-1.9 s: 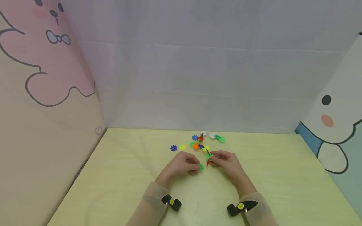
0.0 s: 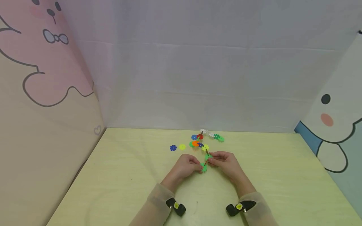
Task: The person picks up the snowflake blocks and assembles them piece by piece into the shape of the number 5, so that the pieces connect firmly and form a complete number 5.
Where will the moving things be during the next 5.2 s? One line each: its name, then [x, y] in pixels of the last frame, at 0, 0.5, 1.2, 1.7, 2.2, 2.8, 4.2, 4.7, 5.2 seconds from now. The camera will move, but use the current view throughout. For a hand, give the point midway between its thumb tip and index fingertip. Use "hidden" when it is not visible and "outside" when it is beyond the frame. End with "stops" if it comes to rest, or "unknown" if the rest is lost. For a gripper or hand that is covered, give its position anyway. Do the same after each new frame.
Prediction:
green snowflake block: [204, 168] [205, 167] [206, 166] [211, 167] [214, 166] stops
dark blue snowflake block: [173, 148] [173, 148] [173, 148] [173, 148] [173, 148] [173, 148] [174, 155] [176, 155] [200, 160]
left hand: [201, 168] [202, 168] [204, 168] [202, 166] [175, 149] [170, 148] [174, 155] [176, 154] [197, 160]
right hand: [208, 157] [209, 156] [207, 159] [211, 159] [215, 158] stops

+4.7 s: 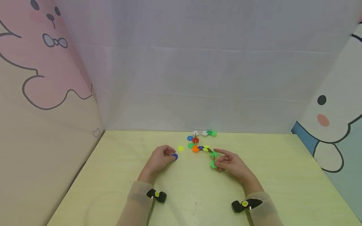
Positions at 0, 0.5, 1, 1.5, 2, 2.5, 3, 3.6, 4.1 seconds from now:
dark blue snowflake block: [175, 156] [198, 161] [205, 165] [206, 166] [206, 166] [207, 167] [210, 167] stops
left hand: [175, 156] [195, 161] [203, 167] [205, 169] [204, 170] [206, 170] [206, 171] [182, 152] [182, 155]

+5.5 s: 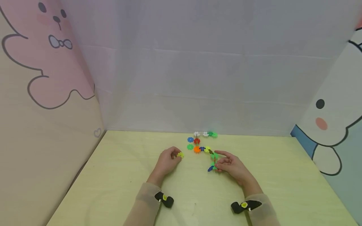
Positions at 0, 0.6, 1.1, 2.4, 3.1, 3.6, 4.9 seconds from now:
yellow snowflake block: [180, 155] [197, 165] [204, 171] stops
left hand: [180, 156] [195, 167] [202, 174] [202, 171] [202, 171] [201, 169] [188, 145]

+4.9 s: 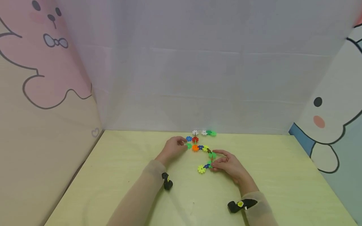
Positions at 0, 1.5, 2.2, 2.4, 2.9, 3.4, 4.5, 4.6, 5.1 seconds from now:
green snowflake block: [189, 146] [187, 161] [196, 169] [199, 169] [200, 170] [199, 168] [201, 168] stops
left hand: [186, 144] [185, 161] [194, 171] [196, 171] [197, 171] stops
right hand: [212, 158] [214, 156] [211, 159] [210, 160] [207, 164] stops

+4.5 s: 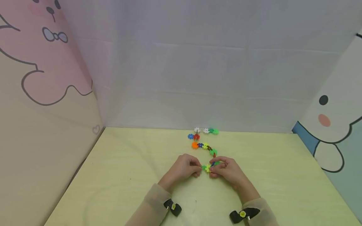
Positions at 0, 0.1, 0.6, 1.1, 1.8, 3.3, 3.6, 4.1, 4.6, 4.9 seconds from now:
light blue snowflake block: [191, 136] [191, 136] [191, 136] [191, 136] [191, 136] [187, 143] [185, 144] [182, 146] [185, 150] [190, 157]
left hand: [201, 171] [201, 171] [201, 169] [189, 152] [187, 135] [186, 144] [185, 145] [181, 145] [184, 150] [189, 156]

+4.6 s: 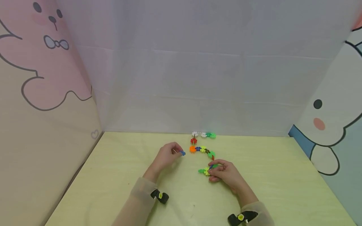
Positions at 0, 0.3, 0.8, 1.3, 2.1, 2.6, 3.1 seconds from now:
light blue snowflake block: [183, 153] [187, 160] [192, 168] [194, 171] [196, 171] stops
left hand: [181, 154] [186, 160] [190, 167] [191, 171] [194, 171] stops

